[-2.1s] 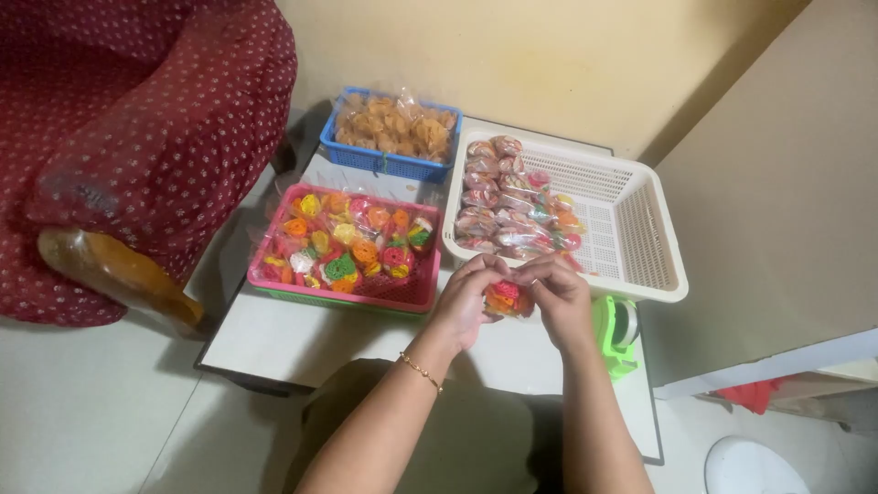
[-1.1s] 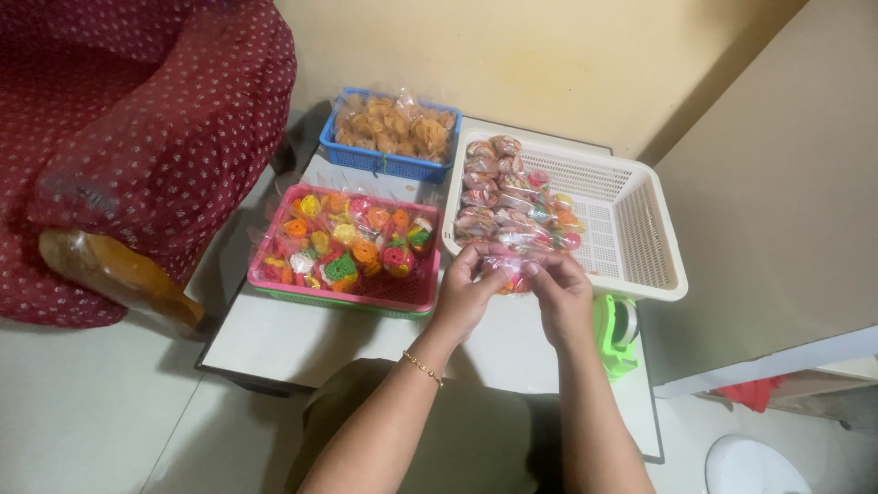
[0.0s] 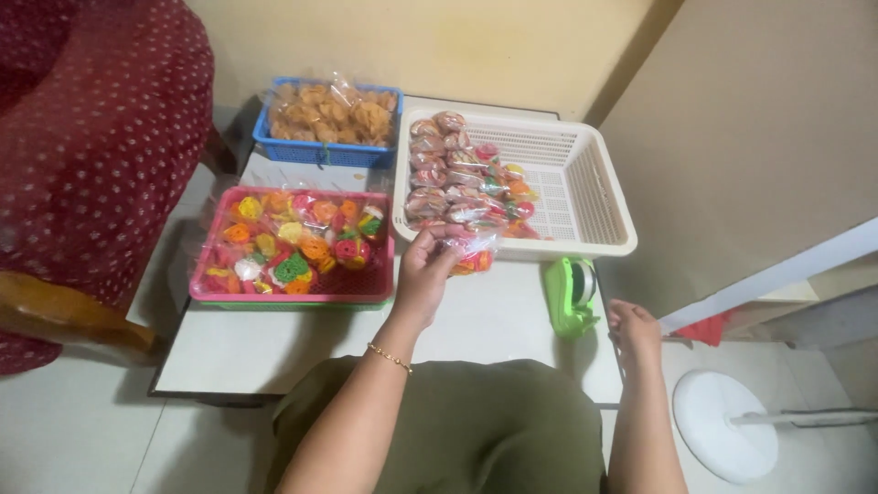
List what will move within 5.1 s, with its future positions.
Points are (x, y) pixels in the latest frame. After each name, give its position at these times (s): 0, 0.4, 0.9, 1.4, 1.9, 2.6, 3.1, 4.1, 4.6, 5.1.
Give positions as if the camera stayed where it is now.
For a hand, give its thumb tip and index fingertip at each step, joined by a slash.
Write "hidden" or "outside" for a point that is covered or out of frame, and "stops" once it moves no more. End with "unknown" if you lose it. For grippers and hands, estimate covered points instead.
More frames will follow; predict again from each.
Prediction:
clear bag of pink and orange snacks: (469, 254) (472, 255) (472, 254) (471, 253) (471, 253) (478, 248) (477, 253) (455, 236) (462, 235) (474, 245)
left hand: (464, 251)/(464, 229) (467, 254)/(466, 233) (464, 249)/(462, 230) (465, 246)/(462, 230) (464, 249)/(462, 231) (467, 256)/(465, 239) (472, 256)/(474, 238) (442, 231)/(434, 210) (440, 234)/(446, 215) (454, 246)/(445, 226)
right hand: (617, 306)/(617, 303) (590, 310)/(596, 315) (593, 326)/(600, 328) (590, 331)/(590, 334) (605, 328)/(611, 329) (485, 261)/(515, 224) (486, 246)/(510, 231) (474, 259)/(494, 222) (447, 256)/(474, 222) (465, 264)/(477, 231)

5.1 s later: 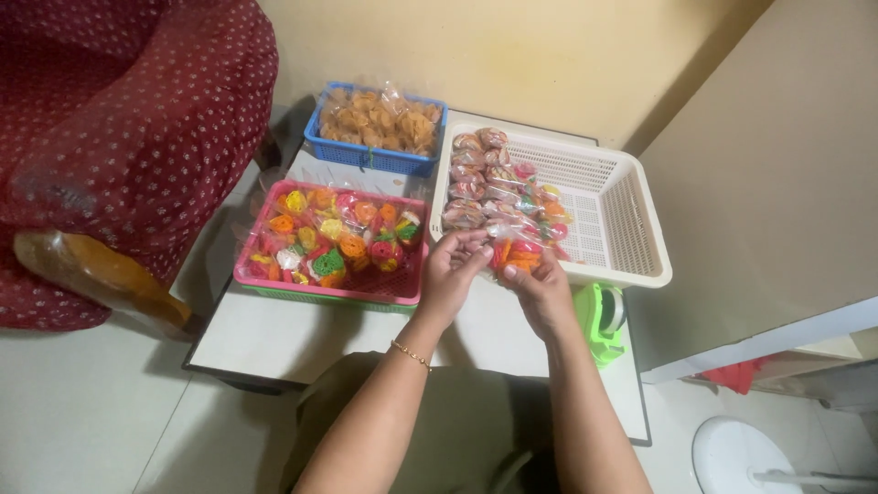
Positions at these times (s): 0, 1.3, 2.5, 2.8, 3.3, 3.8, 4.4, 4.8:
clear bag of pink and orange snacks: (514, 254) (497, 264) (505, 258) (517, 258) (538, 252) (559, 223) (554, 211) (559, 207)
left hand: (495, 253)/(488, 233) (490, 247)/(483, 250) (485, 237)/(485, 250) (501, 259)/(491, 254) (522, 255)/(526, 238) (537, 231)/(548, 214) (551, 242)/(548, 209) (550, 246)/(540, 207)
right hand: (503, 271)/(517, 241) (492, 286)/(504, 260) (486, 271)/(510, 244) (507, 266)/(520, 252) (533, 273)/(552, 256) (557, 243)/(567, 217) (560, 218)/(563, 208) (557, 218)/(574, 194)

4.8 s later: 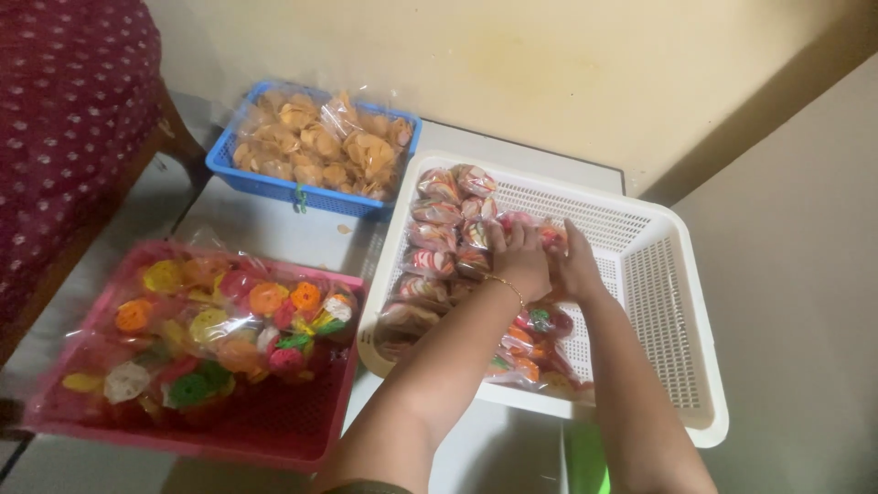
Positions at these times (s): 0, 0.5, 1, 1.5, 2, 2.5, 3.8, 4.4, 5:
clear bag of pink and orange snacks: (551, 237) (571, 228) (531, 210) stops
clear bag of white, green and orange snacks: (332, 314) (366, 295) (400, 276) (433, 257) (474, 286) (477, 288) (464, 296) (475, 305) (466, 308)
left hand: (543, 275)/(534, 235) (502, 223)/(507, 216) (442, 262)/(436, 258) (448, 233)/(450, 230) (483, 245)/(482, 242) (482, 255)/(485, 259) (463, 248)/(471, 252) (494, 288)/(491, 270) (487, 262)/(490, 267)
right hand: (551, 246)/(568, 221) (557, 228)/(577, 205) (456, 263)/(445, 239) (466, 233)/(471, 229) (493, 234)/(512, 240) (505, 254)/(517, 242) (498, 279)/(508, 284) (510, 268)/(517, 273) (487, 283)/(496, 273)

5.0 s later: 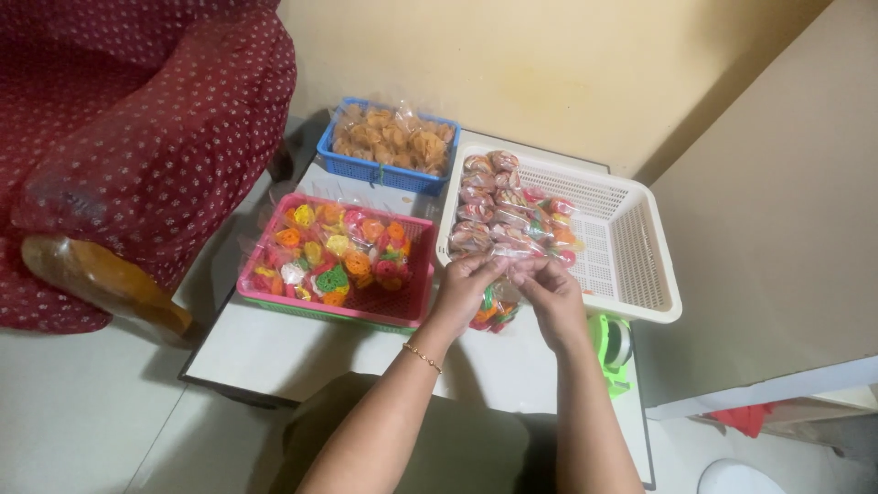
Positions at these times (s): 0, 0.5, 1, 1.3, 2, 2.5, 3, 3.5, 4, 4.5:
clear bag of white, green and orange snacks: (495, 301) (498, 297) (507, 294) (507, 295) (512, 308) (509, 309) (512, 309) (507, 294) (504, 291) (504, 299)
left hand: (510, 257)/(512, 262) (494, 248)/(500, 249) (512, 271)/(514, 262) (510, 268)/(513, 262) (524, 284)/(527, 272) (527, 286)/(523, 261) (520, 286)/(520, 282) (512, 269)/(510, 264) (512, 263)/(509, 262) (513, 265)/(507, 252)
right hand: (508, 278)/(518, 269) (517, 274)/(528, 278) (538, 261)/(547, 274) (539, 263)/(546, 250) (542, 279)/(538, 273) (532, 277)/(531, 279) (531, 269)/(547, 248) (537, 270)/(540, 265) (516, 268)/(521, 263) (523, 267)/(526, 269)

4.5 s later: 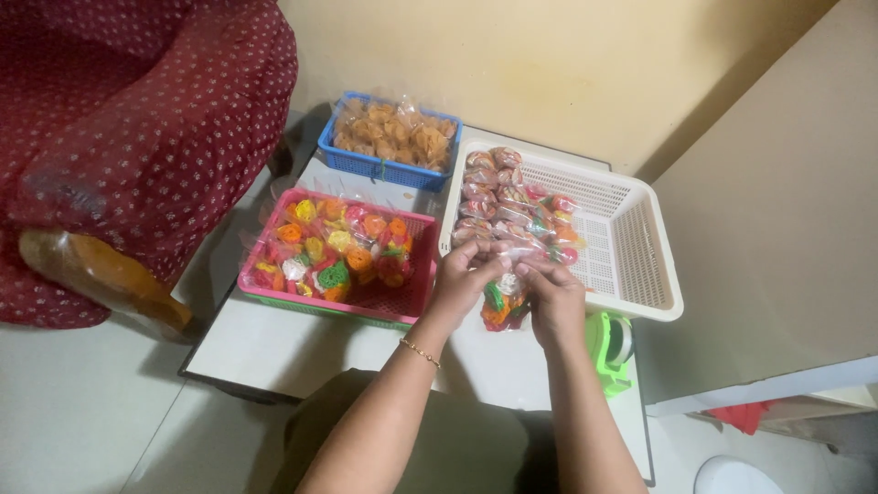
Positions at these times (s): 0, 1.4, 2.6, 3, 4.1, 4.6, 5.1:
clear bag of white, green and orange snacks: (505, 296) (489, 297) (488, 303) (488, 303) (496, 302) stops
right hand: (524, 265)/(527, 266) (500, 283)/(502, 276) (500, 283)/(507, 282) (504, 280)/(510, 279) (515, 271)/(520, 256) stops

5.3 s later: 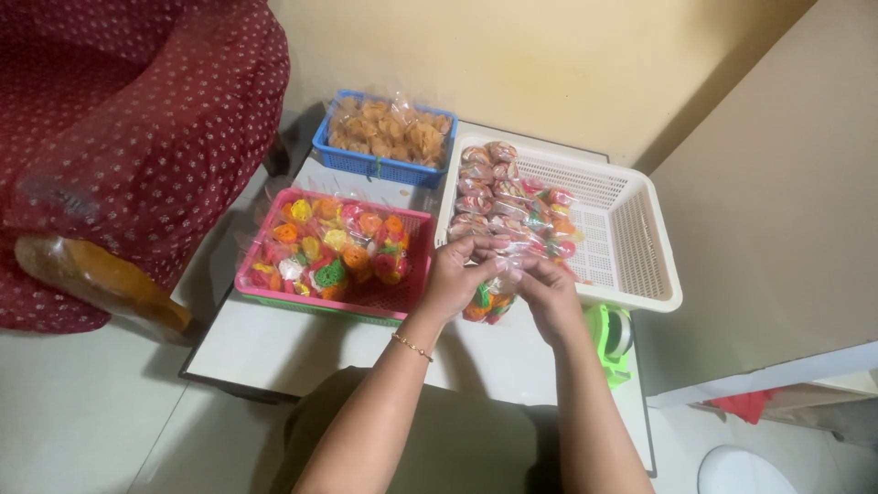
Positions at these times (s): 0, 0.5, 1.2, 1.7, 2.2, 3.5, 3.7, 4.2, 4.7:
clear bag of white, green and orange snacks: (490, 294) (490, 292) (499, 287) (498, 285) (494, 284) (506, 268) (506, 268) (507, 273) (517, 279)
right hand: (512, 275)/(511, 263) (513, 270)/(517, 270) (518, 266)/(522, 265) (518, 266)/(519, 261) (516, 273)/(515, 270) (516, 265)/(529, 256) (517, 266)/(529, 256) (603, 266)/(599, 254) (639, 358)/(647, 364)

